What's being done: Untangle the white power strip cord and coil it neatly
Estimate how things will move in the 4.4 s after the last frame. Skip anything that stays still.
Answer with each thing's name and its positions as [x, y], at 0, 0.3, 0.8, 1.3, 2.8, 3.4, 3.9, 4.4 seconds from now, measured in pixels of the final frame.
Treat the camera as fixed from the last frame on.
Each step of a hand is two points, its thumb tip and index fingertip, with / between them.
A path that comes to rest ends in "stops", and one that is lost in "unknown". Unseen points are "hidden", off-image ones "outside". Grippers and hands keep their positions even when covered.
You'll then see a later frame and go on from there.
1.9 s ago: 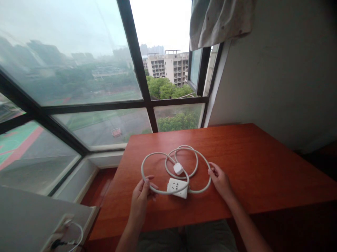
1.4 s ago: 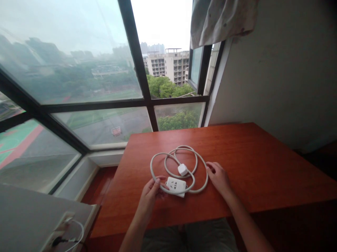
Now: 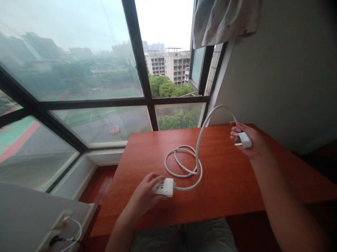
white power strip with cord: [189, 165] [188, 165] [190, 164] [186, 167] [180, 159] [181, 153] [177, 153] [168, 166]
left hand: [163, 197]/[166, 180] [154, 197]/[158, 181] [179, 204]/[183, 184] [180, 201]/[183, 182] [161, 186]/[163, 172] [152, 173]/[153, 161] [164, 162]/[165, 164] [177, 194]/[180, 192]
right hand: [236, 125]/[233, 124] [242, 126]/[240, 125] [220, 126]/[216, 128] [198, 143]/[197, 145] [198, 140]/[199, 141] [215, 129]/[213, 130] [199, 143]/[196, 139] [193, 166]/[189, 156]

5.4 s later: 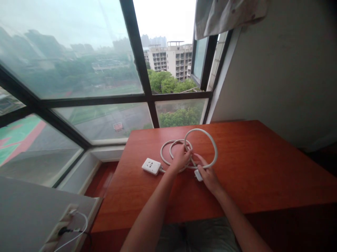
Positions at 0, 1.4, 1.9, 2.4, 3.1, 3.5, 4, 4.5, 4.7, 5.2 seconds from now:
white power strip with cord: [179, 155] [179, 161] [174, 169] [174, 169] [173, 169] [171, 170] [161, 173] [169, 159] [170, 159] [175, 161]
left hand: [192, 149]/[191, 147] [161, 159]/[166, 168] [170, 178]/[175, 176] [165, 172]/[166, 173] [168, 176]/[168, 178] [160, 170]/[160, 177] [153, 180]/[153, 182] [146, 152]/[148, 158] [155, 154]/[156, 160] [172, 161]/[174, 168]

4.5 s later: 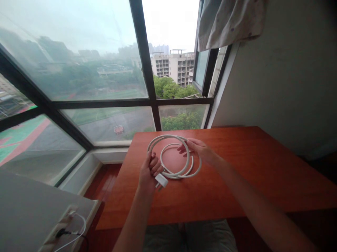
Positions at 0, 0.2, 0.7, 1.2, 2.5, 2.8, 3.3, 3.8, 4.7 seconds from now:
white power strip with cord: [173, 160] [174, 160] [178, 162] [178, 166] [175, 168] [168, 167] [173, 163] [177, 160] [172, 163]
left hand: [150, 152]/[152, 158] [159, 156]/[160, 161] [174, 163]/[176, 169] [177, 175]/[175, 183] [181, 170]/[179, 179] [154, 155]/[155, 164] [156, 151]/[157, 161] [182, 155]/[182, 160] [173, 153]/[175, 160]
right hand: [188, 141]/[184, 146] [195, 151]/[188, 150] [197, 164]/[194, 163] [202, 160]/[197, 161] [198, 160]/[193, 161] [192, 167]/[193, 164] [203, 145]/[203, 146] [188, 149]/[185, 143] [185, 160]/[186, 150]

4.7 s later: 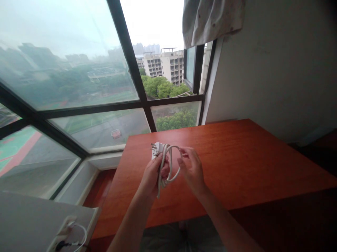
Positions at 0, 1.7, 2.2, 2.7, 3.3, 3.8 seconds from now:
white power strip with cord: [165, 164] [147, 184] [172, 179] [178, 176] stops
left hand: [165, 154]/[168, 161] [130, 190]/[127, 196] [154, 172]/[159, 181] [167, 168]/[163, 165] [166, 167]/[162, 169] [158, 165]/[158, 166]
right hand: [177, 159]/[178, 149] [163, 174]/[162, 171] [180, 164]/[179, 164] [186, 176]/[185, 165] stops

